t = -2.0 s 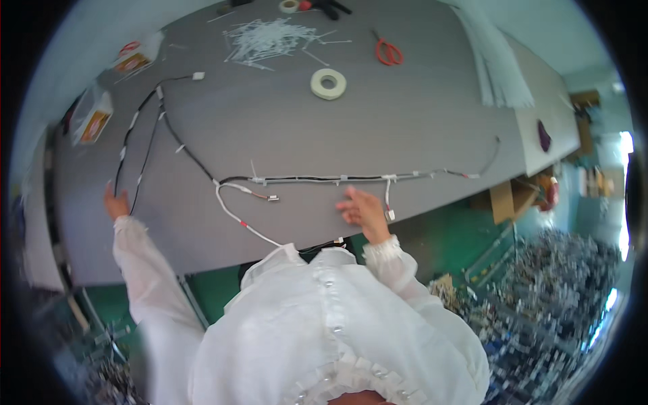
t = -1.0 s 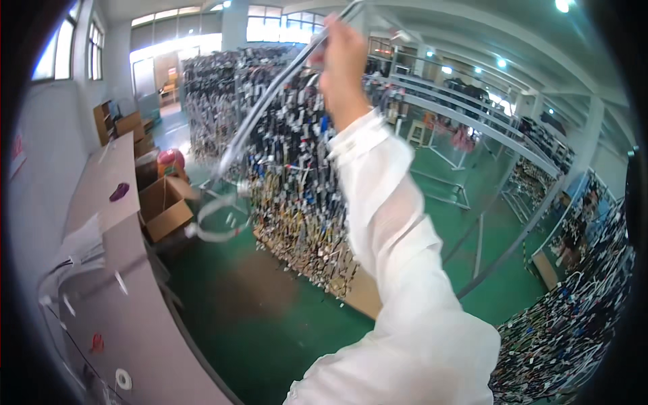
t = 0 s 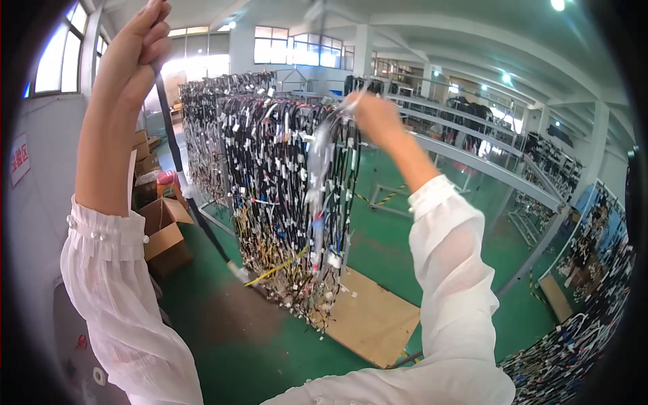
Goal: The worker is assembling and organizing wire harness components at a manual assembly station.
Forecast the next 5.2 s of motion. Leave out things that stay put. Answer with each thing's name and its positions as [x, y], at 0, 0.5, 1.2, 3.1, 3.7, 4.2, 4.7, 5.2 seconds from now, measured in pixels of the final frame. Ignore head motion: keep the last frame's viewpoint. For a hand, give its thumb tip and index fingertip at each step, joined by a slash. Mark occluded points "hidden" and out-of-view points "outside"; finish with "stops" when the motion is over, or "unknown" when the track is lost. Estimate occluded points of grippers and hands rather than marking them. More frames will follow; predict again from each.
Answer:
black branched wire harness with plastic strip: [320, 137] [427, 84] [373, 110] [350, 132] [339, 173] hidden hidden hidden
left hand: [153, 5]/[166, 9] [307, 48]/[308, 47] [365, 130]/[364, 125] outside outside unknown
right hand: [354, 105]/[354, 103] [448, 136]/[455, 136] [483, 137]/[473, 126] [332, 162]/[336, 165] [304, 244]/[310, 232] outside unknown

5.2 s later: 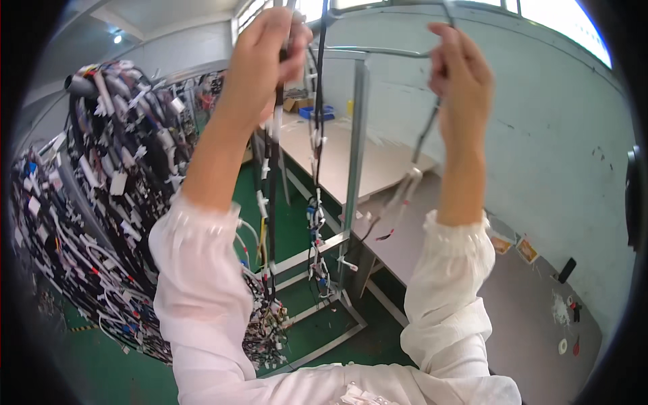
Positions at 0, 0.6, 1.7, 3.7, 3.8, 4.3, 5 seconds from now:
black branched wire harness with blue connector: [281, 66] [590, 281] [541, 345] [552, 354] [552, 355] [548, 370] [547, 373]
left hand: [285, 14]/[302, 27] [588, 187]/[582, 194] [541, 341]/[543, 334] [549, 351]/[553, 349] [549, 350]/[553, 349] [546, 358]/[549, 361] [546, 365]/[545, 365]
right hand: [453, 33]/[430, 30] [503, 379]/[499, 372] [563, 381]/[563, 384] unknown

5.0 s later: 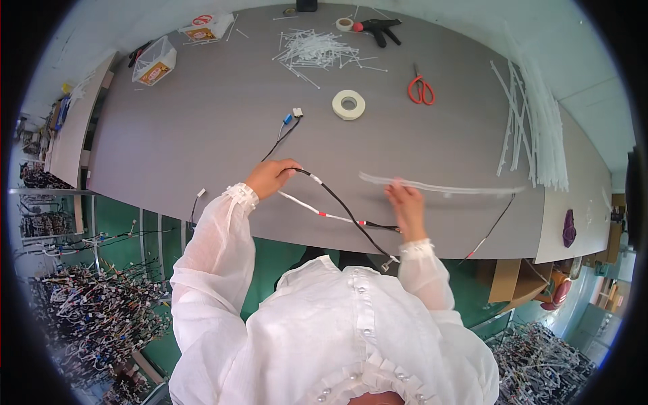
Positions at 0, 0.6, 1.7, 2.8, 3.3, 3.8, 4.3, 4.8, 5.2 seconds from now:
black branched wire harness with blue connector: [316, 179] [329, 177] [327, 166] [323, 168] [323, 170] [330, 166] [329, 168] stops
long translucent plastic strip: [440, 189] [403, 191] [406, 191] [418, 185] [419, 187] [425, 185] [421, 186] [426, 187] [425, 190]
left hand: [292, 172]/[297, 170] [315, 170]/[309, 164] [317, 160]/[306, 163] [353, 181]/[353, 174] [358, 178]/[356, 169] [359, 178]/[362, 167] [413, 187]/[412, 183] [411, 192]/[413, 185] [411, 193]/[414, 185]
right hand: [399, 181]/[396, 178] [400, 217]/[396, 206] [382, 196]/[377, 186] [381, 187]/[374, 178] [381, 191]/[373, 183] [408, 195]/[407, 185] [433, 207]/[437, 207] [439, 196]/[440, 197] [439, 197]/[441, 202]

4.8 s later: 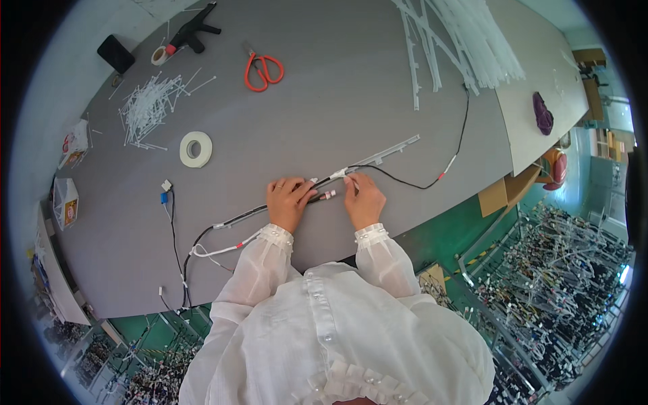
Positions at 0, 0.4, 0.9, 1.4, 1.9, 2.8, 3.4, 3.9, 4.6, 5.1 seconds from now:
black branched wire harness with blue connector: [219, 226] [221, 226] [218, 226] [217, 224] [223, 221] [219, 224] [221, 227] [220, 230] [231, 237] [225, 234]
long translucent plastic strip: [327, 179] [329, 180] [324, 175] [321, 175] [322, 180] [324, 180] [325, 182] [329, 182] [322, 178] [305, 184]
left hand: [314, 192]/[311, 184] [314, 193]/[312, 184] [334, 174]/[335, 165] [334, 173]/[332, 169] [330, 179]/[327, 175] [334, 177]/[333, 169] [357, 169]/[356, 166] [317, 181]/[311, 167] [298, 244]/[303, 236] [279, 199]/[276, 199]
right hand: [349, 179]/[351, 178] [352, 176]/[358, 179] [343, 176]/[352, 184] [395, 159]/[395, 155] [412, 140]/[419, 139] [417, 142]/[415, 128] [370, 166]/[372, 155] [372, 162]/[377, 157] [339, 172]/[337, 161] [336, 170]/[334, 160]

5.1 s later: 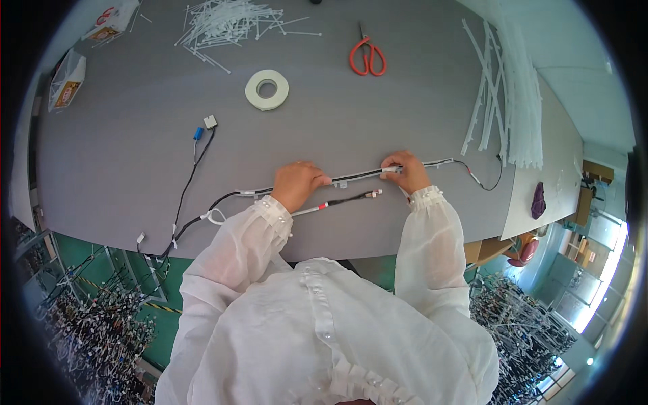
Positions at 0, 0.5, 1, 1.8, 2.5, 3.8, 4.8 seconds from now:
black branched wire harness with blue connector: [247, 192] [243, 184] [244, 180] [239, 180] [254, 171] [255, 174] [255, 178]
long translucent plastic strip: [354, 176] [355, 179] [354, 179] [354, 168] [354, 157] [327, 167] [321, 173]
red-handled scissors: [367, 53] [367, 53] [367, 53] [367, 53] [364, 121] [326, 160] [329, 163]
left hand: [326, 180]/[321, 178] [324, 179]/[319, 180] [326, 182]/[320, 178] [252, 177]/[253, 174] [269, 166]/[266, 172] [273, 171]/[266, 174] [273, 175]/[268, 178]
right hand: [385, 177]/[387, 167] [342, 188]/[343, 174] [340, 176]/[341, 178] [354, 108]/[358, 98] [363, 123]/[355, 117] [316, 172]/[337, 180] [327, 139]/[333, 183]

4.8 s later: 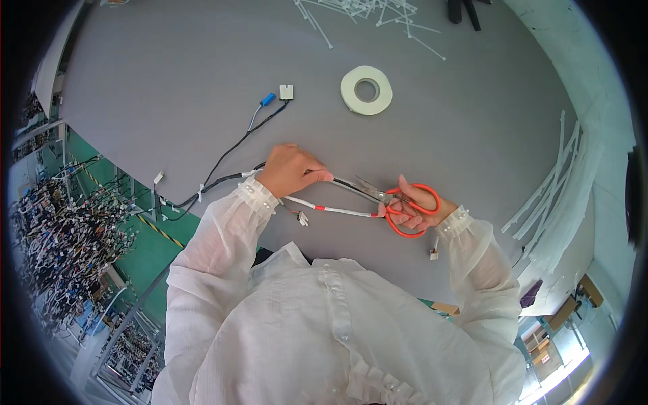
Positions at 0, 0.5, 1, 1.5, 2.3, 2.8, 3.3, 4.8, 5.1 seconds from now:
long translucent plastic strip: [377, 199] [377, 205] [420, 204] [380, 204] [376, 203] [370, 205] [417, 219] [411, 220] [438, 231]
red-handled scissors: [393, 200] [391, 209] [383, 223] [391, 213] [392, 206] [387, 207] [361, 239] [355, 242] [392, 221]
right hand: [401, 172]/[385, 217] [398, 179]/[378, 223] [397, 196]/[362, 223] [388, 199]/[380, 227] [391, 187]/[381, 221] [377, 216]/[386, 225] [349, 249]/[361, 223] [351, 245]/[366, 231] [375, 228]/[388, 228]

